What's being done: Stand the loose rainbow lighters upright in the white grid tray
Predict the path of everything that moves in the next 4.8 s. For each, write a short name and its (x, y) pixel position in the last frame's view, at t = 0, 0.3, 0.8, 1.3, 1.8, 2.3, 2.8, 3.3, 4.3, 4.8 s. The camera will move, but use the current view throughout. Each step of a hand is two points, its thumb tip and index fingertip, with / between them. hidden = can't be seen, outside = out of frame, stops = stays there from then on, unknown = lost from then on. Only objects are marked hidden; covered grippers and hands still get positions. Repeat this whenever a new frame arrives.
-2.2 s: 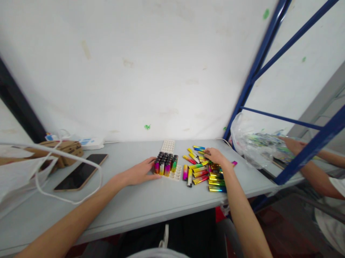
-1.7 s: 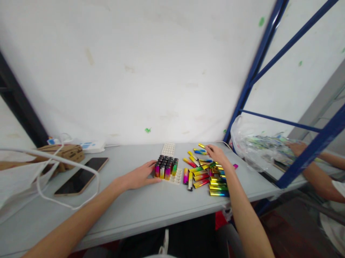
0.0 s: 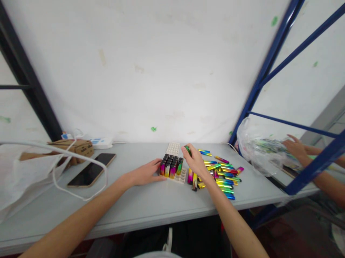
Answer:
green and gold lighter: (189, 150) (179, 168) stops
silver and gold lighter: (195, 182) (195, 182) (195, 182) (195, 182) (195, 182) (195, 182) (192, 169) (192, 152) (187, 149) (190, 151)
right hand: (182, 147)/(184, 154) (176, 162)/(181, 166) (179, 168)/(180, 166) (180, 167)/(181, 166) (190, 164)/(190, 165) (192, 175)/(192, 169) (193, 174)/(190, 167) (189, 153)/(192, 153) (181, 145)/(183, 153) (184, 148)/(189, 159)

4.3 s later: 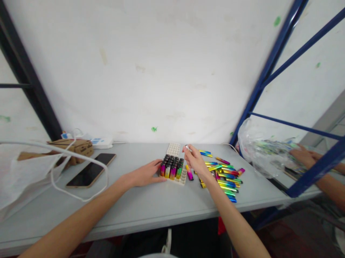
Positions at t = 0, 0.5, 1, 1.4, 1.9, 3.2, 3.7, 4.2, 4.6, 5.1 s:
white grid tray of lighters: (174, 173) (174, 173) (174, 173) (174, 173) (174, 173) (173, 172) (152, 152) (151, 156) (170, 165) (173, 166)
silver and gold lighter: (188, 150) (191, 152) (187, 154) (180, 170) (179, 173) (179, 169) stops
red and gold lighter: hidden hidden hidden hidden hidden (195, 163) (195, 163) (195, 163) (194, 157) (194, 150)
left hand: (167, 179)/(168, 169) (167, 180)/(168, 169) (166, 180)/(168, 169) (167, 179)/(168, 170) (166, 179)/(167, 170) (168, 182)/(169, 163) (152, 156)/(145, 152) (150, 164)/(145, 153) (166, 174)/(166, 156) (170, 175)/(169, 159)
right hand: (182, 146)/(184, 154) (185, 149)/(189, 160) (180, 150)/(186, 159) (179, 164)/(180, 167) (177, 171)/(178, 168) (197, 152)/(197, 155) (212, 148)/(209, 147) (199, 161)/(198, 159) (194, 159)/(194, 158) (192, 143)/(190, 150)

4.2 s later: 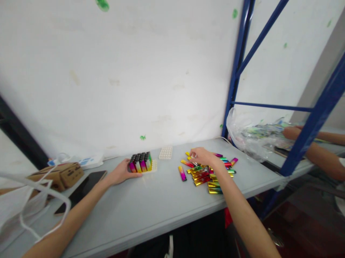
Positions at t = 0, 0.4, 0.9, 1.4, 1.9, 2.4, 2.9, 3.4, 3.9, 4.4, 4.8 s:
white grid tray of lighters: (143, 166) (163, 170) (166, 171) stops
red and gold lighter: (188, 163) (186, 157) (180, 151) (183, 152) (184, 151) (177, 160) (176, 164) stops
magenta and gold lighter: (182, 173) (182, 173) (182, 173) (182, 173) (182, 173) (182, 173) (182, 173) (182, 168) (182, 150) (182, 148) (183, 154)
left hand: (143, 173)/(137, 164) (159, 180)/(159, 162) (163, 181)/(162, 164) stops
right hand: (191, 160)/(190, 159) (186, 160)/(186, 159) (178, 145)/(178, 152) (176, 150)/(184, 157) (178, 150)/(184, 157) (174, 156)/(180, 163) (178, 170)/(180, 169) (186, 173)/(180, 163) (181, 147)/(182, 146) (176, 146)/(179, 153) (178, 154)/(186, 158)

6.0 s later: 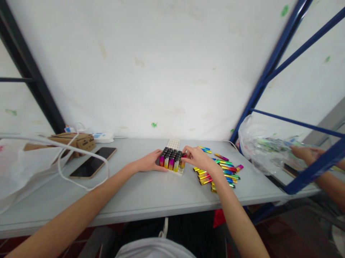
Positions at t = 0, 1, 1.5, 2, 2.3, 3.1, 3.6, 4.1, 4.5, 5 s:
silver and gold lighter: (198, 157) (198, 157) (198, 157) (197, 156) (196, 147) (192, 146) (190, 146) (188, 147) (183, 157) (184, 161)
right hand: (181, 159)/(182, 157) (185, 153)/(187, 153) (202, 156)/(202, 157) (198, 158)/(200, 159) (196, 148)/(197, 148) unknown

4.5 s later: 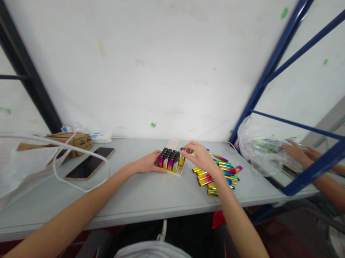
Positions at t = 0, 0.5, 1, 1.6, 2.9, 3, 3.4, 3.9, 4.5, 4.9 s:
gold metallic lighter: (196, 153) (196, 153) (196, 153) (196, 153) (208, 147) (201, 149) (191, 147) (193, 150) (192, 149) (183, 163)
right hand: (180, 152)/(182, 155) (181, 160)/(183, 157) (182, 161)/(185, 160) (204, 145)/(201, 145) (204, 135)/(204, 130) (196, 137)/(196, 134) (189, 137)/(188, 140) (191, 141)/(193, 153) (189, 139)/(184, 149) (180, 159)/(184, 162)

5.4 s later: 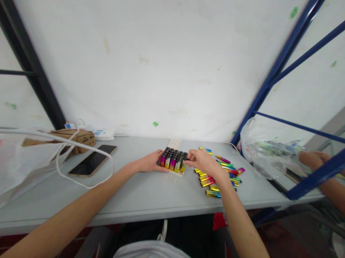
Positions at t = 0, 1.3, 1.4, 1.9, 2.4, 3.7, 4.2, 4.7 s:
blue and gold lighter: hidden (209, 144) (210, 142) (195, 145) (194, 148) (183, 164) (183, 167) (183, 167)
right hand: (183, 163)/(188, 164) (206, 143)/(205, 144) (205, 140)/(206, 144) (193, 138)/(194, 148) (186, 143)/(192, 155) (183, 157)/(186, 159) (183, 164)/(185, 161) (182, 167)/(188, 166)

